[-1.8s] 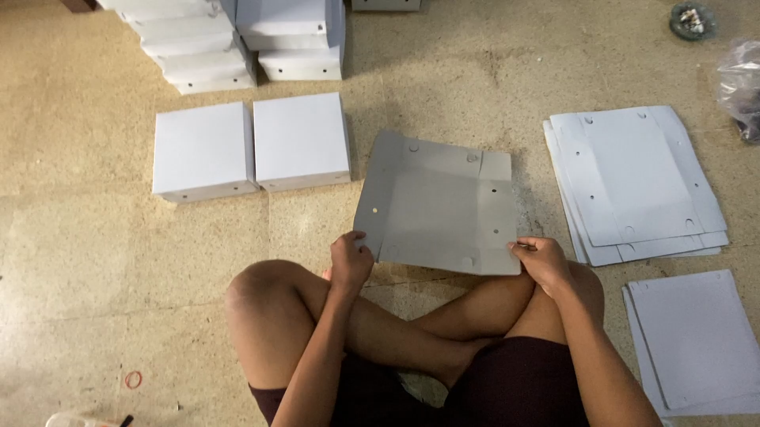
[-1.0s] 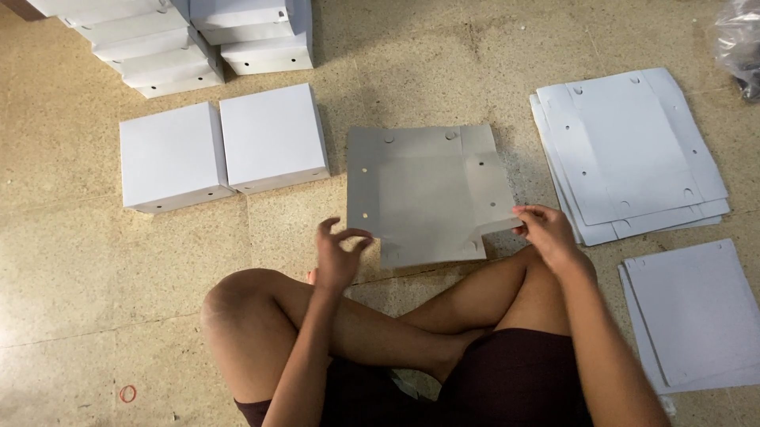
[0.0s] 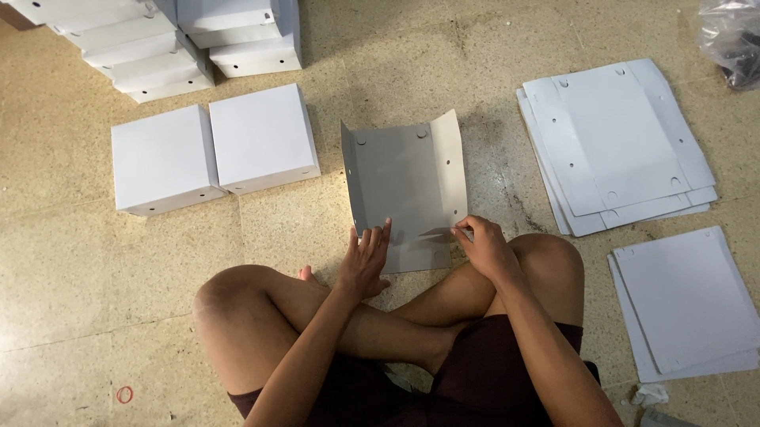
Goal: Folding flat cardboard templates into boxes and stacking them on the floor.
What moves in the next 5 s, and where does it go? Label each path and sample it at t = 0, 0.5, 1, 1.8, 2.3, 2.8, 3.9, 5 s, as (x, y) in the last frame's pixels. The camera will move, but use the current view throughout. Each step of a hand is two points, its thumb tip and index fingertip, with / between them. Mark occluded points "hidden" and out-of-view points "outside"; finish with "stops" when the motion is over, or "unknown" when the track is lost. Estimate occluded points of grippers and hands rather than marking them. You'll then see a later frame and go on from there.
deep cardboard box base template: (401, 193) (399, 181) (402, 192) (395, 213) (390, 208) (392, 209) (381, 219) (375, 232)
left hand: (383, 285)/(386, 222) (381, 247)/(390, 221) (425, 260)/(426, 259) (433, 267)/(439, 251) (430, 259)/(432, 255) (425, 265)/(431, 257) (453, 178)/(432, 175) (427, 214)/(434, 208)
right hand: (456, 231)/(457, 230) (464, 226)/(474, 197) (434, 220)/(458, 184) (440, 267)/(447, 276) (442, 266)/(450, 248) (437, 266)/(447, 250) (448, 214)/(453, 204) (445, 213)/(445, 215)

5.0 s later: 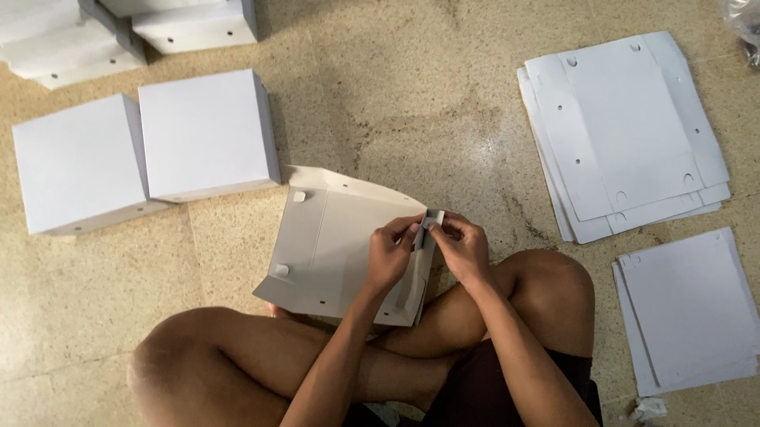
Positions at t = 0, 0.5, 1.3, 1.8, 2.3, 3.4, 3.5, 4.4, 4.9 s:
deep cardboard box base template: (351, 247) (349, 246) (352, 243) (404, 270) (402, 275) (386, 174) (377, 171) (348, 199) (339, 201)
left hand: (413, 226)/(421, 218) (421, 224)/(421, 209) (437, 283)/(443, 283) (326, 217)/(299, 184) (339, 197)/(351, 211) (368, 233)/(369, 201) (396, 245)/(389, 212) (399, 258)/(399, 244) (389, 254)/(396, 243)
right hand: (434, 225)/(433, 225) (436, 228)/(439, 221) (467, 202)/(453, 200) (478, 204)/(461, 203) (480, 206)/(463, 206) (443, 224)/(440, 224) (427, 233)/(424, 228) (408, 252)/(408, 250) (397, 257)/(395, 253)

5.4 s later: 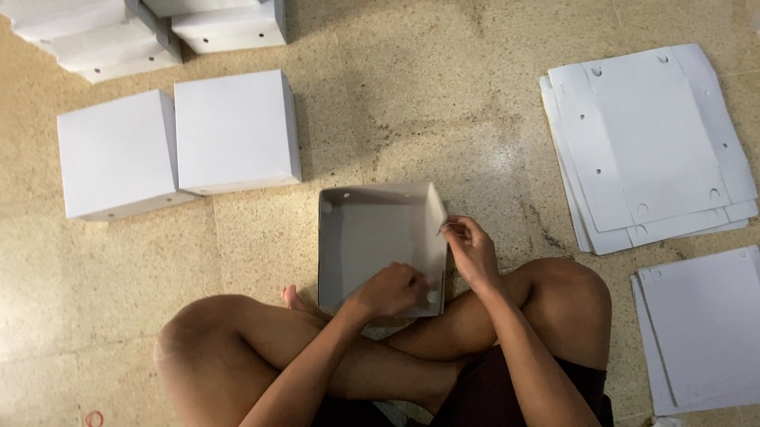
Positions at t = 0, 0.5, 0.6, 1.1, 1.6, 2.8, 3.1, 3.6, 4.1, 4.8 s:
deep cardboard box base template: (380, 247) (374, 258) (372, 262) (373, 257) (372, 253) (391, 195) (389, 196) (389, 194) (391, 202) (373, 193)
left hand: (424, 282)/(420, 301) (426, 230)/(430, 216) (425, 235)/(428, 221) (425, 223)/(433, 218) (431, 224)/(433, 217) (374, 257)/(378, 238) (373, 256)/(327, 205) (359, 237)/(319, 203) (364, 246)/(343, 216) (337, 230)/(294, 226)
right hand: (444, 227)/(445, 223) (445, 238)/(446, 216) (449, 232)/(449, 218) (445, 226)/(445, 215) (443, 227)/(444, 218) (428, 253)/(434, 249) (429, 253)/(463, 210) (432, 234)/(432, 234) (426, 252)/(462, 204) (447, 240)/(469, 206)

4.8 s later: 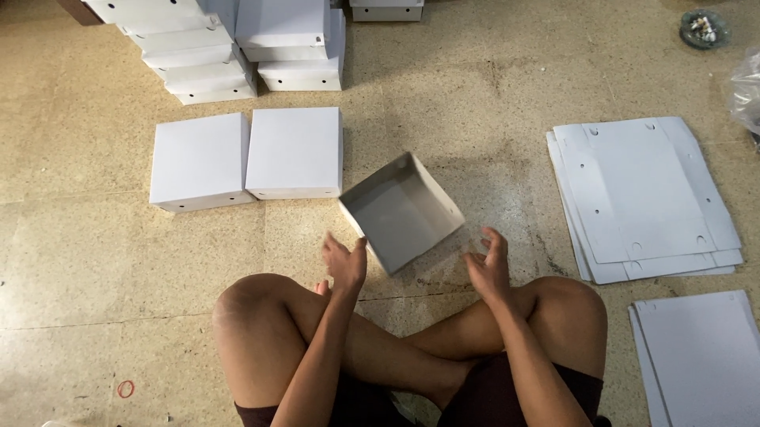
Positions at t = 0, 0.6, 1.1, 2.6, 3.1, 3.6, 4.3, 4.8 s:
deep cardboard box base template: (401, 212) (416, 219) (421, 205) (411, 224) (411, 222) (397, 215) (394, 219) (386, 220)
left hand: (368, 240)/(330, 234) (394, 266)/(380, 236) (401, 252)/(374, 231) (411, 267)/(376, 236) (414, 269)/(366, 223) (397, 265)/(352, 230) (415, 277)/(416, 251) (458, 276)/(469, 251)
right hand: (465, 254)/(486, 228) (447, 255)/(459, 238) (454, 258)/(486, 219) (446, 271)/(454, 231) (430, 273)/(456, 231) (435, 268)/(450, 233) (445, 263)/(465, 240) (675, 370)/(725, 364)

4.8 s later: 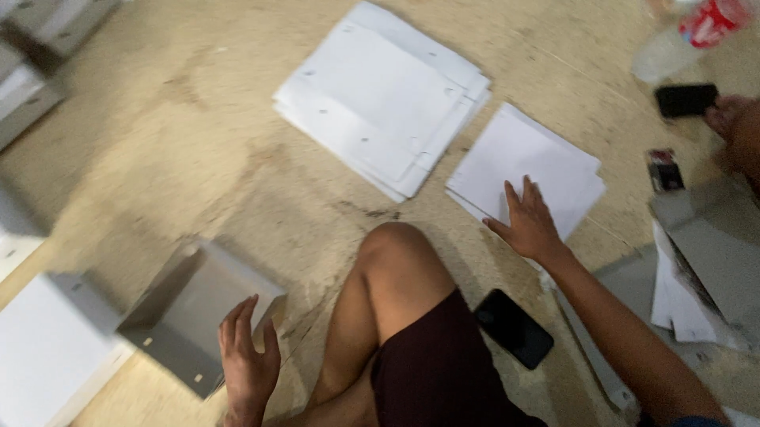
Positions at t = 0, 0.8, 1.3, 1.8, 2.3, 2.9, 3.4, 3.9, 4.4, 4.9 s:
deep cardboard box base template: (199, 314) (199, 314) (199, 314) (199, 314) (199, 314) (183, 279) (161, 249) (125, 279) stops
shallow cardboard lid template: (525, 173) (527, 179) (522, 172) (528, 169) (567, 98) (350, 180) (369, 282) (273, 315) (264, 316) (246, 322)
left hand: (270, 327)/(255, 302) (489, 242)/(474, 213) (490, 246)/(479, 209) (491, 247)/(494, 215) (362, 251)/(336, 244) (232, 322)/(227, 301) (196, 296)/(196, 285) (304, 394)/(276, 361) (293, 367)/(299, 356) (286, 360)/(288, 353)
right hand: (484, 221)/(508, 184) (514, 227)/(513, 206) (508, 218)/(508, 213) (527, 208)/(523, 204) (622, 106)/(624, 107) (368, 200)/(371, 192) (367, 277)/(377, 269) (297, 310)/(302, 297) (302, 309)/(303, 294) (302, 317)/(285, 300)

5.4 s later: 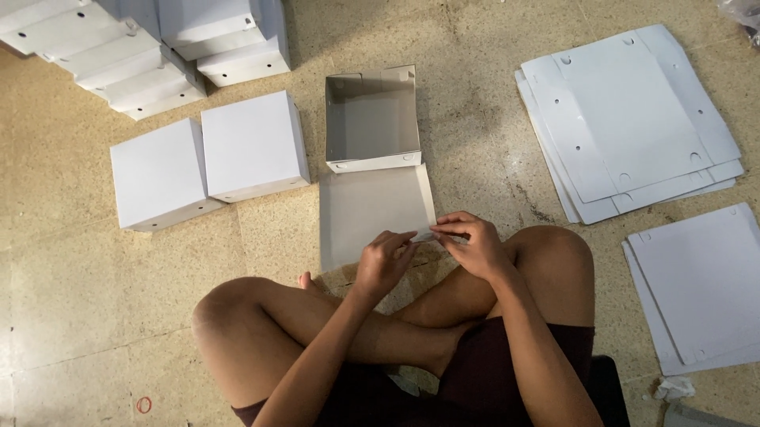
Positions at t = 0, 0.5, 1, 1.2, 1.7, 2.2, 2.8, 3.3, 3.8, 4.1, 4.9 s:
shallow cardboard lid template: (376, 217) (402, 254) (397, 255) (397, 255) (395, 255) (397, 255) (397, 257) (398, 253) (418, 224) (415, 217) (404, 221)
left hand: (413, 245)/(414, 237) (452, 225)/(453, 217) (436, 214)/(436, 210) (440, 214)/(437, 209) (439, 216)/(436, 213) (431, 208)/(435, 207) (434, 210)/(436, 209) (433, 203)/(434, 199) (449, 302)/(444, 257) (430, 287)/(432, 277) (435, 280)/(431, 260)
right hand: (436, 233)/(432, 227) (455, 221)/(453, 206) (451, 221)/(454, 206) (449, 217)/(449, 212) (449, 211)/(447, 211) (440, 211)/(442, 208) (442, 212)/(445, 209) (442, 219)/(439, 202) (475, 199)/(481, 192) (457, 212)/(473, 189) (446, 271)/(450, 270)

